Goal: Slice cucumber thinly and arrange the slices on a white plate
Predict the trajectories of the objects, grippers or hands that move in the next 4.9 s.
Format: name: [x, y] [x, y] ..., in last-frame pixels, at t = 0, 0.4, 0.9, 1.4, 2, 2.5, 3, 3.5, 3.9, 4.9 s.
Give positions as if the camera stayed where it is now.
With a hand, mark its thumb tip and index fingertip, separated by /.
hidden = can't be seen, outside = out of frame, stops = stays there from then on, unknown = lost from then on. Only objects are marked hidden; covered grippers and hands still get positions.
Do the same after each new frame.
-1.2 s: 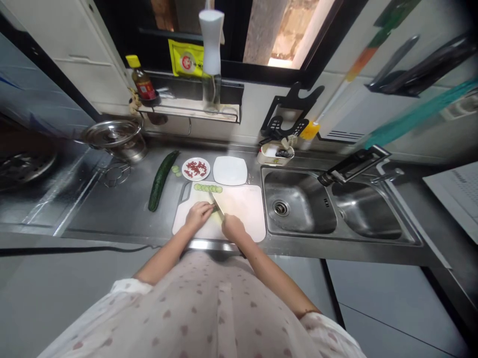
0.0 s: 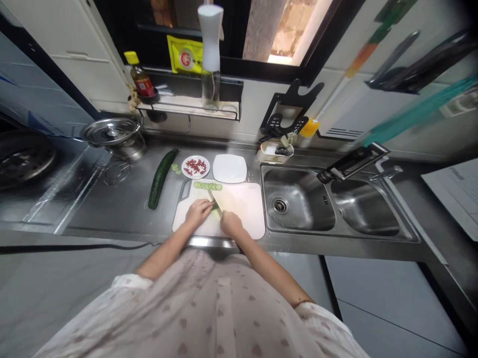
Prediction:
kitchen knife with black handle: [217, 205] [219, 210] [219, 210] [216, 206] [217, 209] [218, 210] [217, 207] [217, 207] [218, 210] [230, 222]
right hand: [226, 218]/[222, 217] [228, 225]/[225, 224] [228, 224]/[224, 223] [224, 219]/[221, 217] [226, 223]/[222, 222] [227, 225]/[224, 224] [225, 222]/[222, 221] [226, 222]/[222, 222] [227, 226]/[224, 225] [241, 235]/[240, 234]

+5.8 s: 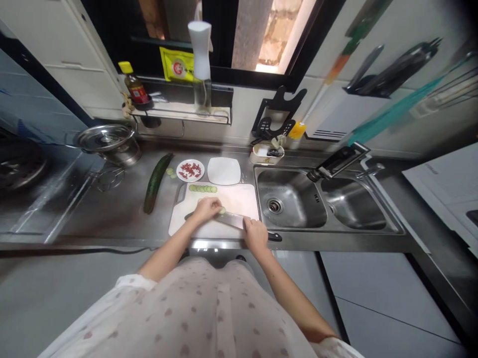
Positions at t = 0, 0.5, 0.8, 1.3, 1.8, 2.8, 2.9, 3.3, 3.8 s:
kitchen knife with black handle: [237, 221] [239, 219] [239, 218] [239, 215] [238, 210] stops
short cut cucumber piece: [193, 214] [193, 214] [193, 214] [203, 207] [198, 204] [171, 192] [169, 198] stops
thin cucumber slice: [222, 211] [218, 191] [218, 190] [218, 190] [218, 190] [218, 190] [218, 190] [217, 190] [215, 195]
left hand: [220, 208]/[220, 207] [215, 189]/[215, 190] [216, 189]/[215, 190] [211, 197]/[208, 195] [203, 211]/[201, 202] [180, 190]/[172, 184] [193, 191]/[190, 186] [216, 191]/[216, 188] [213, 195]/[212, 193]

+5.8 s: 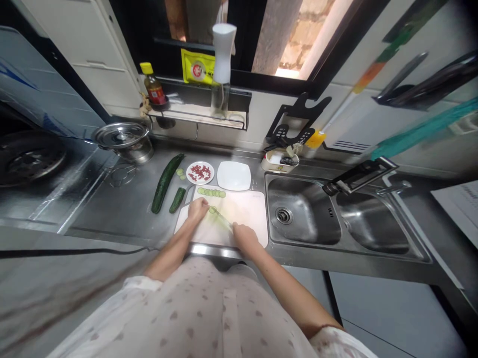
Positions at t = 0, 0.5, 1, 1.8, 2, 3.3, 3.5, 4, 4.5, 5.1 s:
kitchen knife with black handle: [226, 221] [225, 220] [223, 219] [223, 217] [223, 217] [227, 224] [228, 224] [243, 219] stops
thin cucumber slice: [212, 210] [212, 210] [212, 210] [212, 210] [212, 210] [214, 209] [213, 210] [208, 204] [200, 199] [199, 199]
left hand: [207, 206]/[206, 205] [208, 206]/[206, 204] [208, 206]/[206, 204] [208, 206]/[206, 204] [208, 205]/[206, 204] [210, 209]/[210, 205] [210, 209]/[211, 207] [205, 204]/[205, 202] [195, 198]/[197, 196] [197, 197]/[199, 197]
right hand: [238, 232]/[235, 231] [237, 231]/[234, 230] [235, 229]/[232, 229] [235, 228]/[232, 227] [235, 230]/[232, 228] [241, 242]/[238, 237] [240, 238]/[239, 239] [249, 232]/[250, 235] stops

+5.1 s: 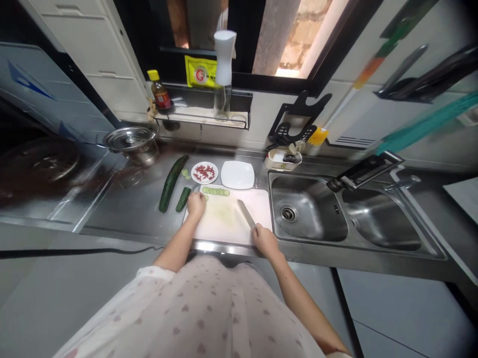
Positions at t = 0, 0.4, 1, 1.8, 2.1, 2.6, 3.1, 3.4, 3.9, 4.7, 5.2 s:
kitchen knife with black handle: [247, 216] [247, 216] [247, 217] [246, 217] [245, 217] [236, 222] [234, 221] stops
thin cucumber slice: [227, 193] [227, 193] [228, 194] [222, 208] stops
left hand: [203, 196]/[204, 196] [224, 194]/[224, 191] [226, 192]/[227, 191] [219, 207]/[218, 206] stops
right hand: [255, 229]/[256, 232] [254, 230]/[255, 232] [255, 230]/[255, 231] [254, 230]/[255, 231] [253, 230]/[254, 231] [246, 234]/[247, 236] [248, 235]/[245, 235] [248, 237]/[245, 235] [246, 233]/[243, 230] [244, 230]/[241, 229] [244, 228]/[241, 228]

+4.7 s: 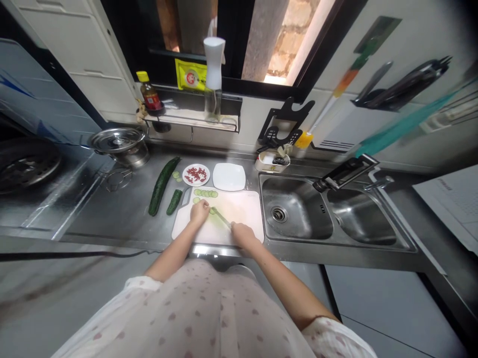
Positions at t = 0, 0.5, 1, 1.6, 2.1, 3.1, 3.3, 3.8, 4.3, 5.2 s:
kitchen knife with black handle: [224, 220] [224, 219] [225, 220] [224, 219] [224, 220] [226, 222] [227, 224] [232, 224] [238, 218] [238, 217]
thin cucumber slice: [213, 210] [213, 210] [213, 210] [213, 210] [213, 210] [213, 210] [214, 210] [214, 210] [208, 208] [196, 201]
left hand: [207, 208]/[208, 205] [207, 208]/[208, 206] [207, 208]/[208, 205] [207, 208]/[207, 205] [207, 208]/[208, 206] [207, 208]/[208, 205] [211, 210]/[211, 206] [211, 210]/[211, 208] [207, 207]/[205, 207] [193, 201]/[194, 201]
right hand: [236, 230]/[232, 230] [236, 229]/[232, 229] [236, 230]/[232, 230] [235, 229]/[232, 229] [236, 230]/[232, 230] [239, 238]/[236, 236] [241, 240]/[238, 238] [241, 236]/[242, 238] [245, 230]/[247, 233] [245, 228]/[246, 231]

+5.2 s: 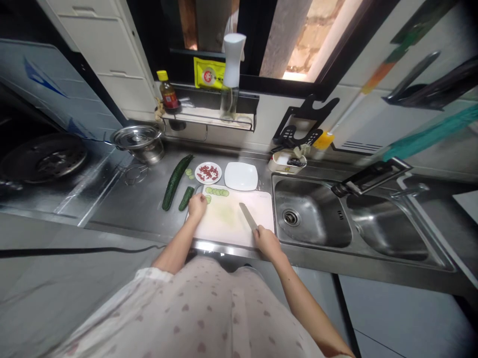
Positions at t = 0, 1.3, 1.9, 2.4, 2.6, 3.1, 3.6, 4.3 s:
kitchen knife with black handle: [249, 218] [248, 218] [245, 219] [237, 223] [237, 223] [236, 220] stops
thin cucumber slice: [226, 193] [226, 195] [225, 209] stops
left hand: [204, 199]/[205, 199] [224, 192]/[225, 192] [221, 207]/[221, 207] stops
right hand: [256, 230]/[257, 233] [256, 231]/[256, 233] [254, 231]/[254, 233] [247, 236]/[247, 238] [247, 235]/[247, 237] [247, 235]/[246, 233] [248, 230]/[244, 230] [247, 230]/[244, 230]

